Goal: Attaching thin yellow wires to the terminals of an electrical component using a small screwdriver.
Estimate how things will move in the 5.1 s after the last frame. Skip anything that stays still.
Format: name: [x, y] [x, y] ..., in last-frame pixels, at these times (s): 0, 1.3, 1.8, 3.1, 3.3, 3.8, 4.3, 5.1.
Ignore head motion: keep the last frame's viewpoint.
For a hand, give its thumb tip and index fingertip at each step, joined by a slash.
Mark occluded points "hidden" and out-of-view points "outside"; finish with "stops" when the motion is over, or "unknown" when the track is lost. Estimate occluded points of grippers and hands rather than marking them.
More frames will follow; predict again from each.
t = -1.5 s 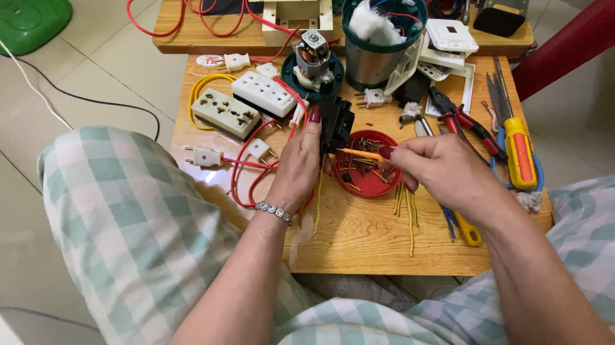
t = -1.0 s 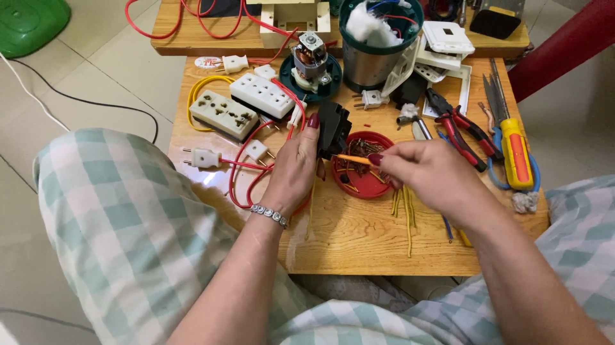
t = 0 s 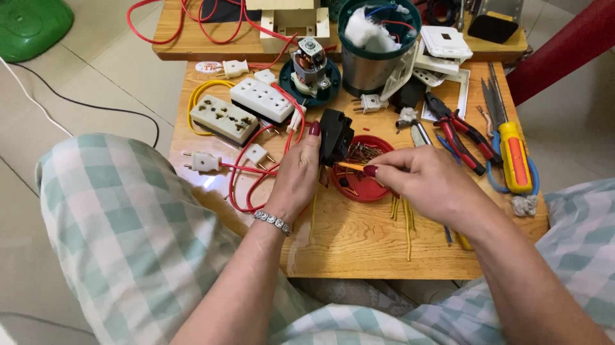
black circuit breaker with yellow leads: [334, 136] [312, 121] [312, 119] [369, 143] [370, 149] [398, 127] [355, 129] [299, 119]
small orange screwdriver: [357, 167] [348, 158] [345, 161] [395, 155] [400, 164] [431, 142] [381, 169] [353, 151]
left hand: [312, 134]/[324, 175] [290, 116]/[332, 120] [290, 117]/[325, 119] [360, 176]/[358, 147] [358, 183]/[355, 148] [321, 135]/[317, 123] [359, 140]/[352, 127] [302, 118]/[296, 114]
right hand: [384, 174]/[375, 174] [328, 177]/[329, 173] [329, 178]/[329, 178] [375, 125]/[371, 140] [379, 130]/[381, 143] [425, 115]/[423, 131] [381, 138]/[375, 147] [375, 166]/[361, 151]

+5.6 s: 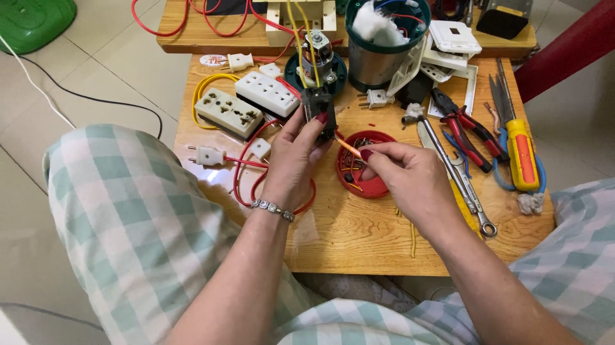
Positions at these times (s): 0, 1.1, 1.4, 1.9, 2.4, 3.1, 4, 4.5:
black circuit breaker with yellow leads: [320, 113] [338, 116] [336, 114] [336, 119] [332, 114] [332, 117] [328, 118] [319, 118]
small orange screwdriver: [354, 150] [367, 166] [367, 164] [354, 157] [354, 155] [355, 153] [364, 157] [442, 140]
left hand: [326, 119]/[311, 100] [343, 138]/[329, 103] [345, 134]/[332, 103] [345, 136]/[330, 112] [341, 133]/[323, 105] [342, 134]/[323, 109] [339, 130]/[320, 111] [320, 126]/[321, 116]
right hand: [376, 162]/[361, 153] [376, 162]/[370, 166] [373, 161]/[365, 165] [367, 165]/[356, 158] [365, 170]/[354, 154] [378, 167]/[362, 158] [371, 165]/[362, 155] [440, 157]/[450, 147]

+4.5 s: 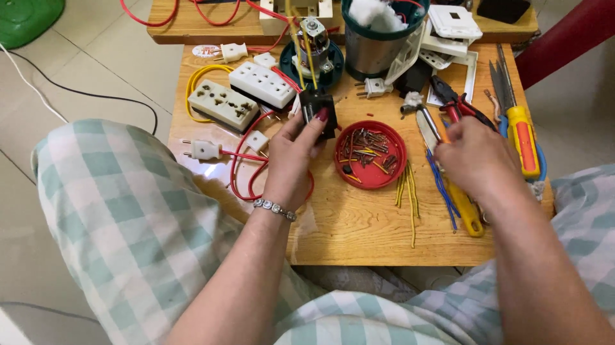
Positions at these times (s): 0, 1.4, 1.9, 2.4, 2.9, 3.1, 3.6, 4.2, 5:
small orange screwdriver: [444, 134] [448, 150] [447, 150] [444, 146] [438, 154] [440, 154] [446, 149] [442, 151] [470, 125]
short green-yellow wire: hidden [409, 183] [409, 183] [409, 183] [399, 183] [399, 182] [432, 187] [425, 185] hidden
short yellow wire: hidden [400, 187] [400, 187] [400, 187] [394, 184] [394, 183] [411, 189] [411, 189] [448, 130]
long yellow wire: [412, 213] [412, 213] [412, 213] [412, 213] [446, 208] stops
left hand: [319, 121]/[321, 111] [307, 117]/[316, 116] [307, 116]/[314, 114] [307, 114]/[316, 114] [306, 114]/[314, 114] [306, 115]/[314, 113] [307, 118]/[314, 116] [307, 116]/[314, 116] [306, 116]/[308, 112]
right hand: [442, 152]/[452, 142] [432, 174]/[439, 176] [426, 176]/[435, 176] [426, 171]/[425, 166] [419, 178]/[428, 181] [418, 175]/[426, 176] [425, 170]/[440, 176] [421, 172]/[427, 171] [453, 150]/[453, 149]

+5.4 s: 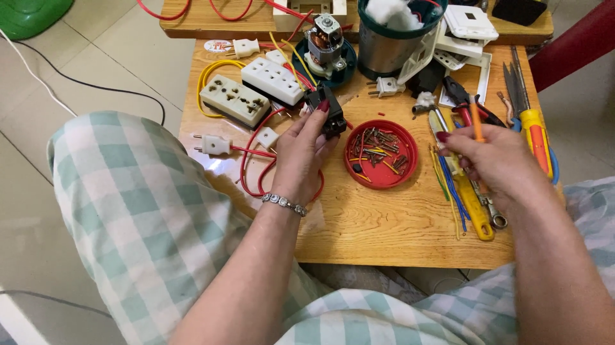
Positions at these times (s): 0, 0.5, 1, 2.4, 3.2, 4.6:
black circuit breaker with yellow leads: [326, 111] [331, 112] [331, 111] [331, 111] [324, 106] [349, 110]
small orange screwdriver: [478, 125] [407, 150] [408, 150] [401, 139] [394, 149] [388, 147]
short green-yellow wire: hidden [379, 162] [380, 166] [360, 164] [366, 163] [364, 168]
short yellow wire: [443, 125] [378, 143] [379, 143] [379, 149] [383, 134] [383, 134]
left hand: [319, 113]/[325, 110] [324, 103]/[333, 114] [326, 105]/[329, 111] [329, 105]/[322, 107] [317, 100]/[319, 106] [348, 107]/[342, 105]
right hand: [450, 137]/[449, 139] [380, 159]/[381, 157] [380, 164]/[383, 160] [378, 155]/[383, 149] [373, 168]/[369, 165] [361, 160]/[361, 161]

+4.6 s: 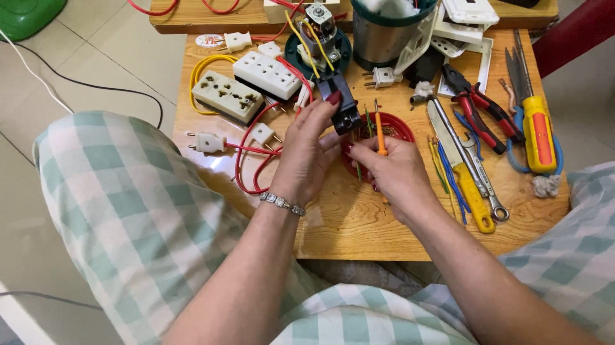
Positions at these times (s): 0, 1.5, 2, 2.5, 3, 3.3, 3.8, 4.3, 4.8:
black circuit breaker with yellow leads: [339, 103] [317, 101] [326, 101] [329, 102] [331, 102] [334, 104] [302, 95] [298, 93] [303, 92]
small orange screwdriver: [381, 139] [454, 126] [368, 144] [374, 142] [376, 142] [375, 143] [386, 139] stops
short green-yellow wire: [357, 161] [321, 151] [332, 153] [333, 155] [335, 156] [338, 147] [346, 139] stops
left hand: [337, 99]/[333, 98] [310, 103]/[317, 96] [320, 100]/[313, 96] [329, 100]/[322, 97] [332, 101]/[324, 97] [334, 105]/[324, 100] [300, 92]/[300, 92] [289, 87]/[297, 95] [299, 86]/[293, 83]
right hand: [353, 153]/[354, 154] [423, 144]/[427, 149] [333, 160]/[341, 151] [337, 152]/[343, 147] [336, 153]/[343, 146] [341, 158]/[344, 149] [350, 151]/[347, 147] [350, 158]/[348, 153] [354, 163]/[351, 153]

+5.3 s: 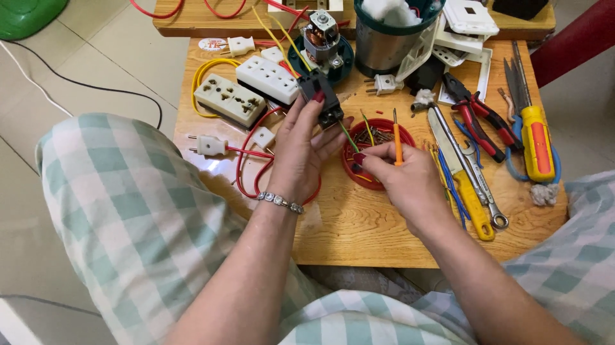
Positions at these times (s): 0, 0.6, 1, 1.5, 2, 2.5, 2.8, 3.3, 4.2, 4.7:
black circuit breaker with yellow leads: [321, 99] [323, 102] [324, 102] [327, 112] [335, 115] [338, 113] [337, 116] stops
small orange screwdriver: [398, 147] [396, 148] [391, 147] [377, 151] [377, 152] [368, 154] [374, 160] [372, 160] stops
short green-yellow wire: [354, 146] [358, 148] [353, 151] [342, 175] [340, 180] [324, 180] [322, 182] stops
left hand: [320, 99]/[310, 90] [322, 102]/[316, 92] [325, 103]/[317, 91] [333, 115]/[318, 99] [341, 121]/[323, 99] [342, 130]/[321, 100] [344, 130]/[321, 105] [342, 133]/[320, 106] stops
right hand: [363, 165]/[359, 157] [372, 165]/[368, 160] [367, 166]/[365, 162] [393, 173]/[382, 147] [389, 167]/[381, 151] [381, 162]/[374, 154] [380, 176]/[374, 160] [371, 175]/[376, 160] [376, 166]/[372, 162] [366, 176]/[372, 163]

